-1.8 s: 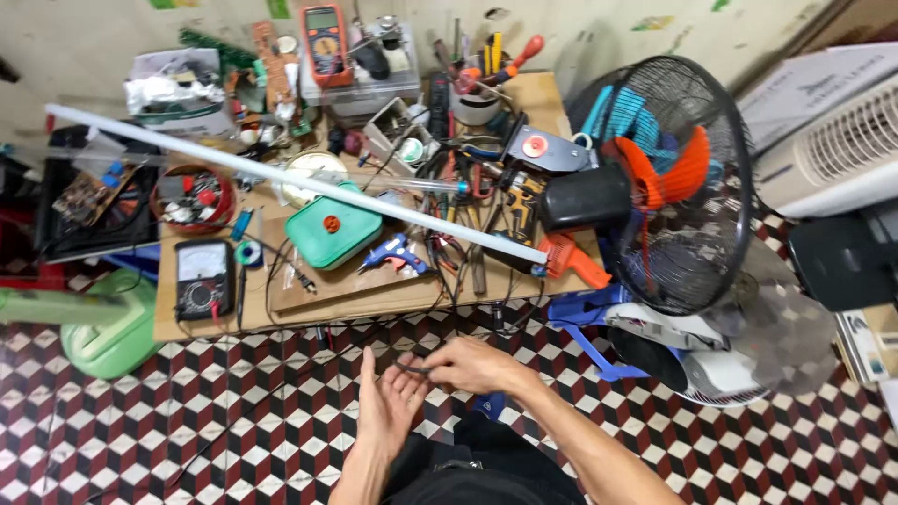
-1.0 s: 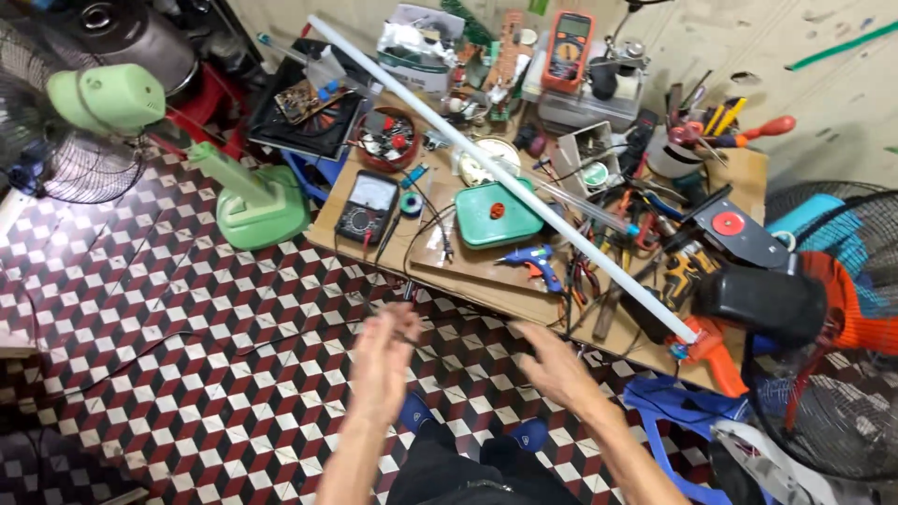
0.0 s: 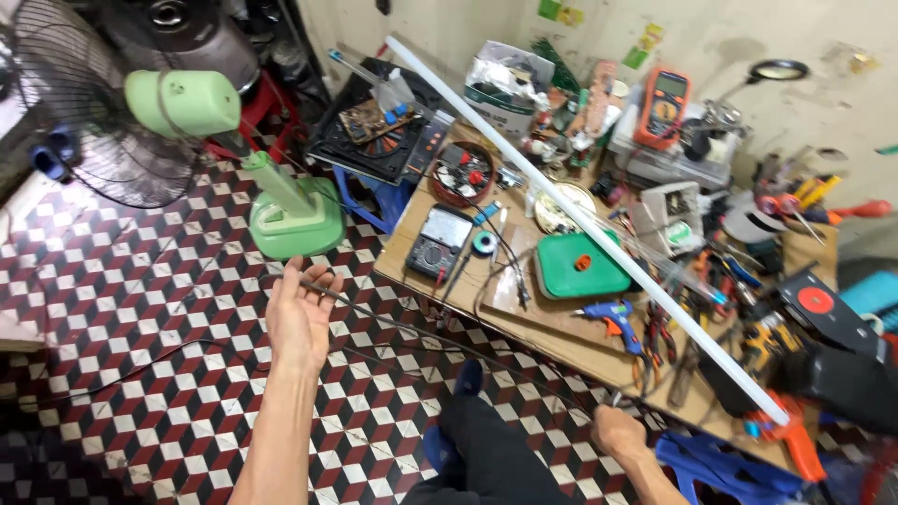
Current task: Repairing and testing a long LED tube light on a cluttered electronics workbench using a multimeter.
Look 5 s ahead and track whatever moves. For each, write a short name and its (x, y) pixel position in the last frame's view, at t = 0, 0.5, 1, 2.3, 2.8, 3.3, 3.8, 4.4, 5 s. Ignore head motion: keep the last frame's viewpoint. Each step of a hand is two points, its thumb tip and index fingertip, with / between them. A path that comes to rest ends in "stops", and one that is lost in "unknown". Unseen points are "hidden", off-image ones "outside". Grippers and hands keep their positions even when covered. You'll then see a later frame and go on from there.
black power cord with plug: (442, 341) (406, 240) (411, 237) (357, 138) (345, 124) (469, 158) (448, 209) (396, 182) (394, 173)
left hand: (288, 267)/(299, 257) (382, 212)/(395, 208) (352, 126)/(370, 129) (374, 76)/(361, 71) (371, 68)/(371, 72) unknown
right hand: (601, 424)/(601, 426) (410, 259)/(414, 223) (468, 302)/(462, 293) (375, 53)/(371, 61) (373, 69)/(370, 74) (397, 80)/(396, 87) (388, 99)/(387, 101) (379, 98)/(374, 99) (382, 104)/(377, 103)

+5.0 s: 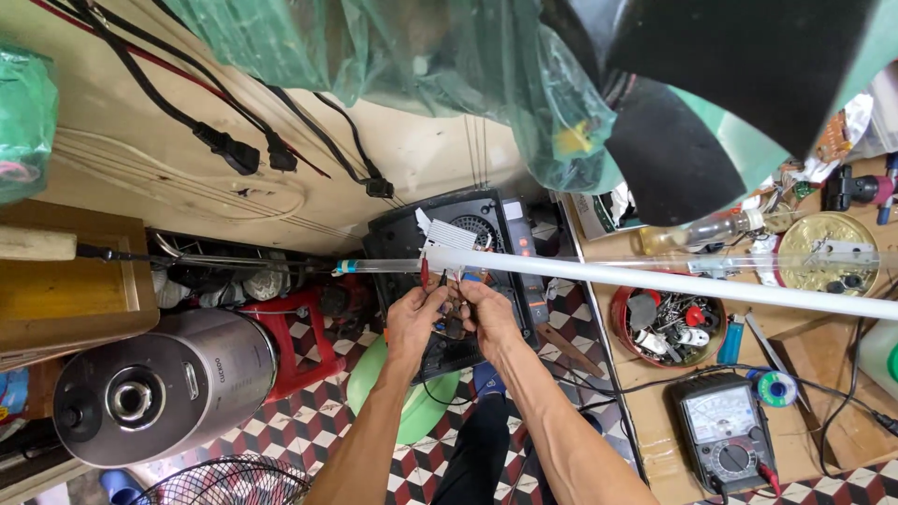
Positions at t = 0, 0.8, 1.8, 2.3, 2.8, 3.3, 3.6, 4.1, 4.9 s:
black power cord with plug: (578, 387) (582, 388) (583, 388) (582, 387) (582, 386) (587, 386) (584, 383) (589, 389) (596, 397)
left hand: (443, 291)/(445, 291) (444, 293)/(448, 291) (445, 293)/(449, 290) (442, 290)/(449, 290) (443, 289)/(449, 290) (444, 289)/(450, 291) (445, 287)/(449, 288) (442, 274)/(442, 270) (452, 295)/(449, 284)
right hand: (465, 284)/(456, 286) (466, 285)/(459, 288) (466, 283)/(458, 290) (466, 280)/(458, 287) (465, 279)/(457, 287) (465, 280)/(457, 286) (465, 279)/(458, 286) (478, 278)/(475, 269) outside/(588, 490)

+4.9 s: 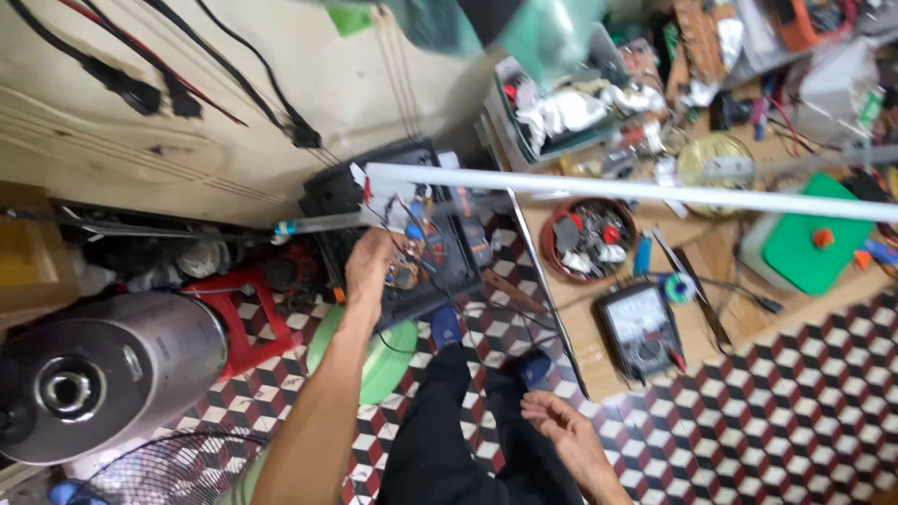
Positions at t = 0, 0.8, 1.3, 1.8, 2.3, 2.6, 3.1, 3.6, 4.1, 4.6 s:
black power cord with plug: (526, 316) (626, 322) (631, 279) (633, 255) (614, 255) (670, 307) (551, 351) (482, 294) (459, 308) (445, 304)
left hand: (383, 240)/(381, 232) (608, 440)/(609, 442) (571, 376)/(568, 371) (538, 349)/(536, 346) (560, 360)/(557, 355) (574, 374)/(570, 370) (553, 435)/(553, 426) (433, 342)/(438, 338) (436, 323)/(436, 318) (437, 314)/(434, 311)
right hand: (539, 423)/(526, 398) (721, 434)/(698, 436) (709, 287)/(714, 271) (700, 249)/(696, 249) (695, 242)/(693, 244) (730, 285)/(719, 267) (583, 332)/(572, 334) (491, 303)/(499, 301) (486, 302)/(487, 300) (464, 306)/(454, 298)

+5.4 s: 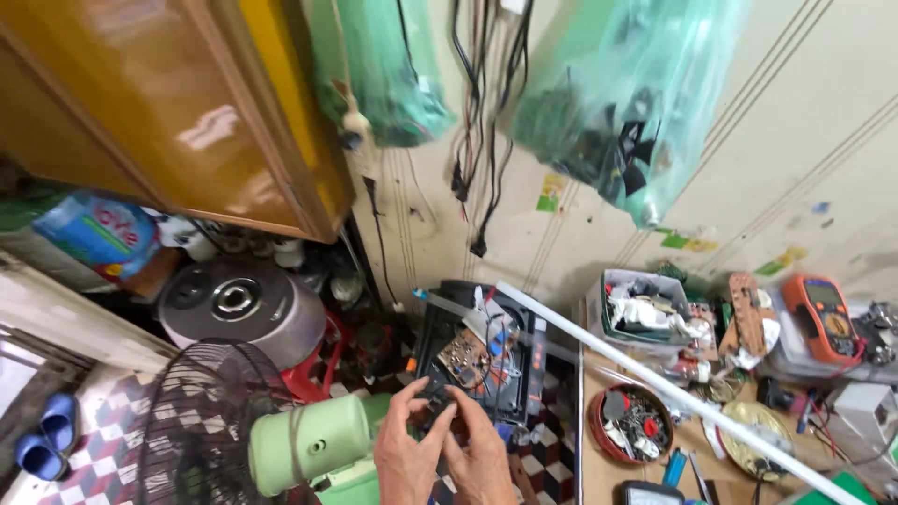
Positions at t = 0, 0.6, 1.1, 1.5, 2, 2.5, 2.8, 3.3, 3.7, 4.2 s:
black power cord with plug: (435, 400) (420, 344) (400, 288) (380, 258) (384, 256) (386, 246) (387, 245) (383, 253) (384, 253) (393, 249)
white power strip: (359, 140) (357, 144) (357, 180) (365, 198) (373, 202) (377, 205) (377, 203) (372, 207) (373, 205) (391, 213)
left hand: (451, 408)/(420, 378) (380, 171)/(354, 156) (368, 192)/(373, 181) (367, 206)/(386, 193) (371, 211)/(392, 203) (370, 215)/(390, 207) (369, 214)/(390, 205) (370, 211)/(390, 197) (371, 210)/(390, 195) (376, 221)/(394, 209)
right hand: (444, 425)/(453, 390) (412, 355)/(426, 331) (393, 293)/(412, 276) (385, 262)/(400, 250) (386, 256)/(399, 245) (388, 253)/(400, 260) stops

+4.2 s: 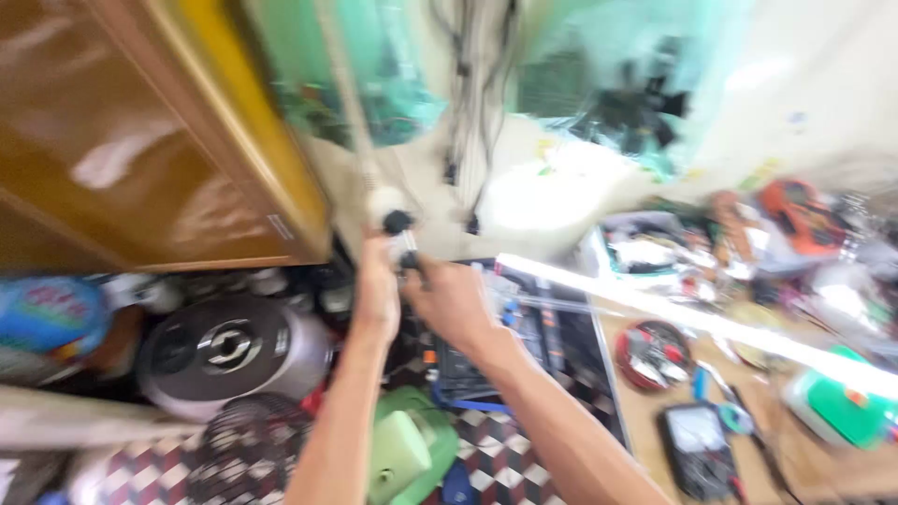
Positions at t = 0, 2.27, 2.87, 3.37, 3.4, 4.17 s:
black power cord with plug: (408, 262) (364, 254) (379, 254) (413, 300) (419, 307) (540, 425)
white power strip: (393, 224) (393, 213) (389, 216) (372, 181) stops
left hand: (377, 236)/(389, 216) (345, 210)/(373, 205) (345, 208)/(380, 208) (311, 213)/(342, 219) (311, 216)/(342, 221) (533, 436)/(544, 430)
right hand: (403, 274)/(412, 269) (376, 273)/(388, 269) (397, 267)/(413, 269) (432, 308)/(448, 300) (436, 315)/(453, 304) (570, 417)/(565, 420)

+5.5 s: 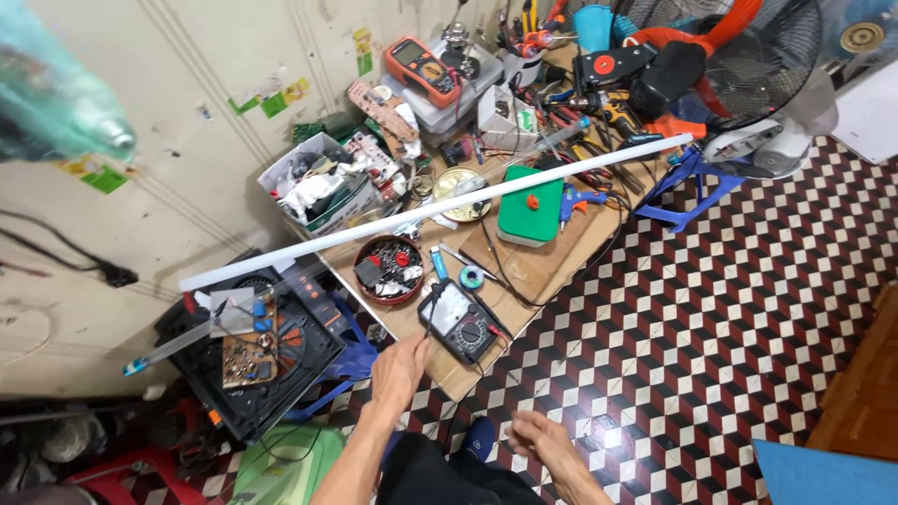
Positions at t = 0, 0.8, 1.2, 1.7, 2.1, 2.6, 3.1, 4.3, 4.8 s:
black power cord with plug: (428, 323) (396, 305) (396, 305) hidden hidden hidden hidden hidden hidden
black cord with split wire ends: (617, 241) (617, 241) (617, 241) (617, 241) (617, 241) (617, 241) (617, 241) (667, 215) (671, 206)
left hand: (427, 341)/(426, 337) (464, 377)/(467, 388) (541, 375)/(544, 372) (679, 328)/(673, 360) (647, 298)/(649, 317) (667, 215)/(667, 230) (684, 195)/(685, 211) (713, 174)/(717, 185) (699, 151)/(687, 159)
right hand: (515, 419)/(509, 415) (508, 427)/(505, 426) (594, 393)/(583, 391) (731, 355)/(710, 360) (743, 287)/(722, 292) (722, 217)/(707, 223) (666, 183)/(663, 181) (709, 158)/(702, 167) (717, 153)/(713, 164)

